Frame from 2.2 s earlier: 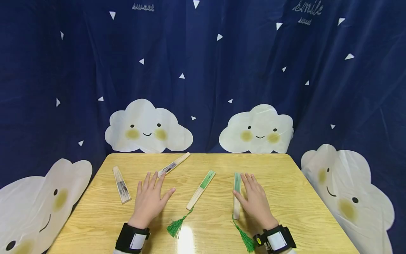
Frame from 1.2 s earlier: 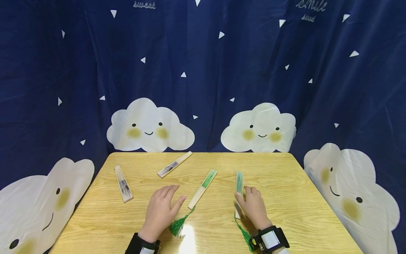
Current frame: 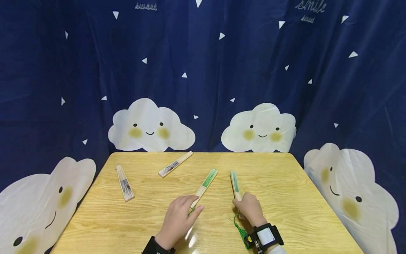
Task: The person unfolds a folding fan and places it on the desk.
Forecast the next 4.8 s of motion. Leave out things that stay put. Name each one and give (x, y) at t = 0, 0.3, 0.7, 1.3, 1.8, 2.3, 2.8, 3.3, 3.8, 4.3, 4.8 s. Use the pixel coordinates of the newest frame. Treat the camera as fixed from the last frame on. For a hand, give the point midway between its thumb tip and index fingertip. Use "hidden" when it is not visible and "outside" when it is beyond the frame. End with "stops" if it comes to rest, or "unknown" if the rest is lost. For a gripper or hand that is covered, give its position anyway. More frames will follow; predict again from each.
green folding fan with tassel: (237, 192) (233, 186) (226, 181) (216, 184) (214, 186) (215, 189) (217, 182) (220, 178) (221, 168) (220, 165) (218, 165)
left hand: (203, 202) (208, 198) (216, 192) (220, 192) (217, 194) (218, 197) (217, 197) (213, 194) (207, 190) (207, 190) (204, 192)
right hand: (240, 204) (238, 199) (232, 196) (224, 200) (223, 198) (223, 198) (228, 193) (236, 191) (242, 191) stops

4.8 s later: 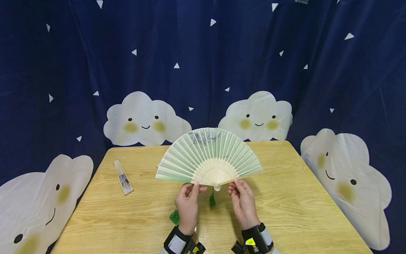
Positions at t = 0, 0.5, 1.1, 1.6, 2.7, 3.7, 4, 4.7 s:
green folding fan with tassel: (213, 157) (211, 157) (209, 156) (205, 156) (213, 162) (222, 162) (225, 161) (246, 154)
left hand: (200, 184) (199, 184) (198, 185) (200, 182) (215, 187) (222, 186) (225, 185) (230, 174)
right hand: (237, 181) (234, 182) (233, 181) (232, 179) (215, 189) (223, 186) (228, 183) (254, 180)

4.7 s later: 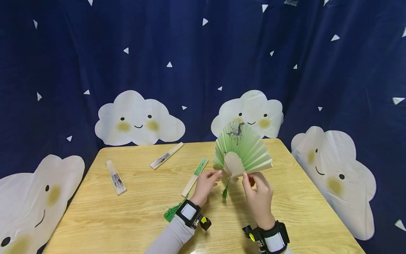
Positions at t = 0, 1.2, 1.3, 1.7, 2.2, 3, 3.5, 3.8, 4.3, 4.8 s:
green folding fan with tassel: (239, 151) (254, 165) (253, 167) (254, 172) (255, 174) (256, 175) (255, 175) (255, 175) (255, 174) (263, 170)
left hand: (223, 171) (232, 172) (232, 173) (233, 176) (233, 177) (235, 180) (247, 199) (255, 201) (250, 196) (248, 210)
right hand: (247, 176) (275, 187) (274, 188) (272, 190) (274, 193) (261, 190) (254, 192) (253, 192) (254, 190) (260, 183)

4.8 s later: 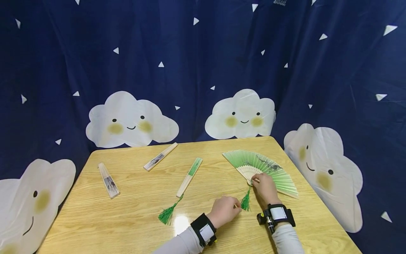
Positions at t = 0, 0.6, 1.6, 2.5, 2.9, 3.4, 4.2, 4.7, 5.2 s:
green folding fan with tassel: (190, 177) (190, 177) (190, 177) (192, 179) (193, 180) (203, 170) (209, 172) (207, 171) (207, 162)
left hand: (242, 208) (225, 200) (184, 191) (184, 198) (187, 195) (199, 188) (209, 184) (208, 185) (203, 182)
right hand: (254, 180) (252, 178) (216, 194) (213, 197) (214, 194) (210, 184) (213, 185) (214, 185) (220, 179)

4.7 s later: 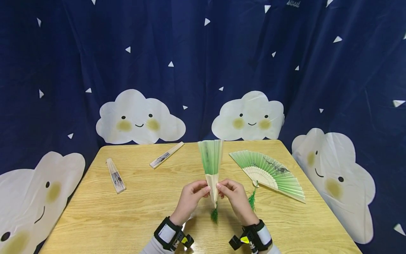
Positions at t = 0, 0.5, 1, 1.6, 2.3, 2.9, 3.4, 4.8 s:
green folding fan with tassel: (212, 171) (212, 162) (211, 156) (210, 156) (227, 158) (237, 168) (240, 174) (243, 177)
left hand: (213, 185) (207, 182) (201, 178) (199, 177) (216, 175) (225, 179) (229, 183) (231, 191)
right hand: (218, 186) (225, 180) (228, 183) (228, 182) (238, 183) (244, 190) (247, 194) (240, 197)

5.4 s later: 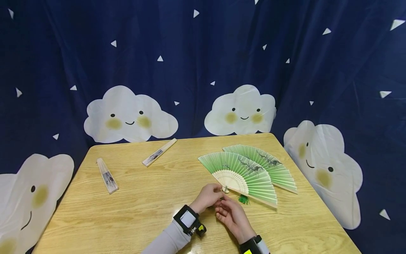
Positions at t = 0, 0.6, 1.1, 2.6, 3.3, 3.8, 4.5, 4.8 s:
white folding fan with ink print: (160, 152) (160, 152) (160, 152) (160, 155) (161, 157) (174, 165) (196, 181) (198, 179)
left hand: (225, 191) (203, 191) (174, 175) (151, 169) (152, 162) (165, 162) (185, 168) (186, 163)
right hand: (222, 197) (227, 201) (228, 198) (226, 200) (221, 184) (213, 181) (204, 187) (205, 186)

